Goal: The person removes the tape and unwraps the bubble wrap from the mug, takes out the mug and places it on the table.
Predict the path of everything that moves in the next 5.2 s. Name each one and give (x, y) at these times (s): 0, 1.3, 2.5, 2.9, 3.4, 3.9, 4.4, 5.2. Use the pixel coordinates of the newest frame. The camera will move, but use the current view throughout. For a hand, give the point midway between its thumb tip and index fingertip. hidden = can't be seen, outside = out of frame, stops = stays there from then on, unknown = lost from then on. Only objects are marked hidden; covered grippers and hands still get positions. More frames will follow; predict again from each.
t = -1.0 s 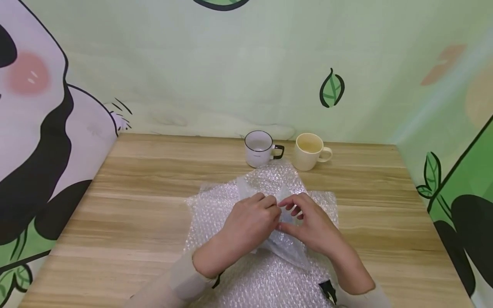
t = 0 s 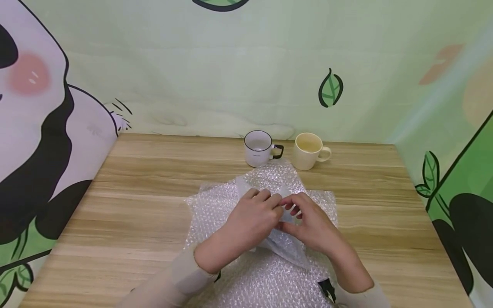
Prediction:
clear bubble wrap sheet: (277, 229) (275, 230) (274, 230) (273, 229) (272, 228) (270, 228) (268, 227) (261, 226)
left hand: (273, 210) (274, 206) (275, 207) (275, 201) (272, 198) (264, 203) (255, 201) (240, 194)
right hand: (273, 210) (273, 212) (273, 212) (273, 213) (272, 212) (271, 212) (270, 211) (258, 212)

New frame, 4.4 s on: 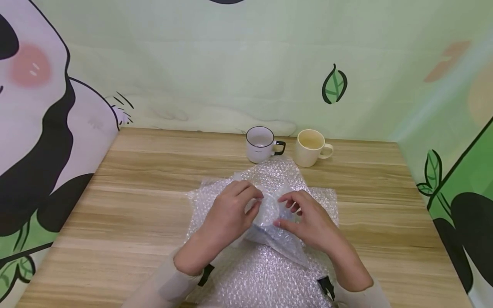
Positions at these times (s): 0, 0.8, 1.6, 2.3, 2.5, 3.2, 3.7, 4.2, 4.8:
clear bubble wrap sheet: (269, 223) (263, 222) (258, 220) (252, 220) stops
left hand: (256, 197) (242, 190) (220, 185) (202, 194) (196, 195) (188, 198) (185, 193) (208, 189) (241, 218)
right hand: (272, 207) (260, 208) stops

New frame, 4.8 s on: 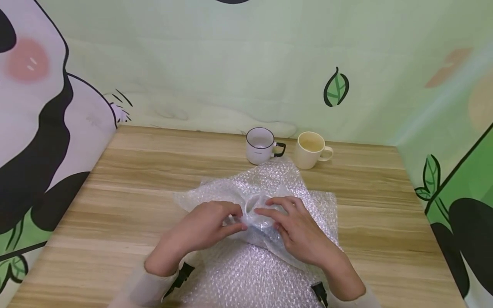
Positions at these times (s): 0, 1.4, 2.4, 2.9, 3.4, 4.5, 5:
clear bubble wrap sheet: (251, 222) (252, 222) (252, 222) (253, 223) (254, 223) (257, 224) (261, 225)
left hand: (241, 220) (223, 211) (226, 207) (244, 197) (252, 198) stops
right hand: (260, 213) (261, 213) (263, 212) (264, 215) (265, 216) (277, 217) (297, 205)

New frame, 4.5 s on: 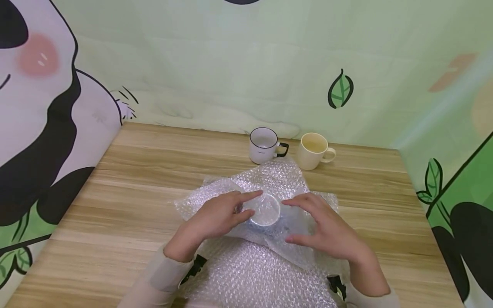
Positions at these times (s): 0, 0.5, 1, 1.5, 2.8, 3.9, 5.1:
left hand: (255, 198) (255, 198) (256, 198) (256, 198) (255, 197) (256, 196) (247, 208)
right hand: (280, 216) (300, 205) (321, 204) (325, 214) (298, 228) (279, 216) (269, 240)

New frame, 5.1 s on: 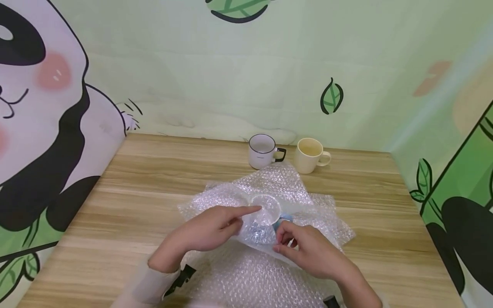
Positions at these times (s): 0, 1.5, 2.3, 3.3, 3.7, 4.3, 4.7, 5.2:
clear bubble wrap sheet: (266, 226) (264, 241) stops
left hand: (249, 209) (234, 241) (234, 246) (232, 231) (236, 201) (246, 189) (249, 183) (243, 177)
right hand: (271, 239) (271, 250) (270, 253) (276, 248) (298, 222) (294, 201) (295, 192) (298, 185)

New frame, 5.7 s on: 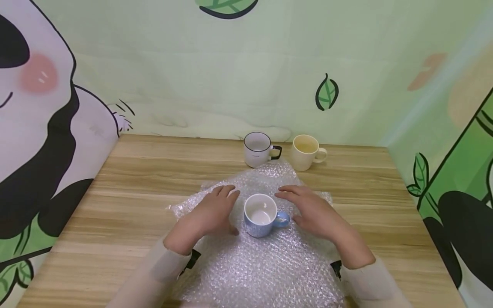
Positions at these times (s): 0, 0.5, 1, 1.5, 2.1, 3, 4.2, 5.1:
left hand: (237, 207) (235, 235) (236, 240) (236, 239) (237, 238) (236, 239) (254, 212) (258, 212)
right hand: (280, 201) (275, 196) (269, 197) (268, 198) (267, 198) (266, 198) (274, 215) (275, 216)

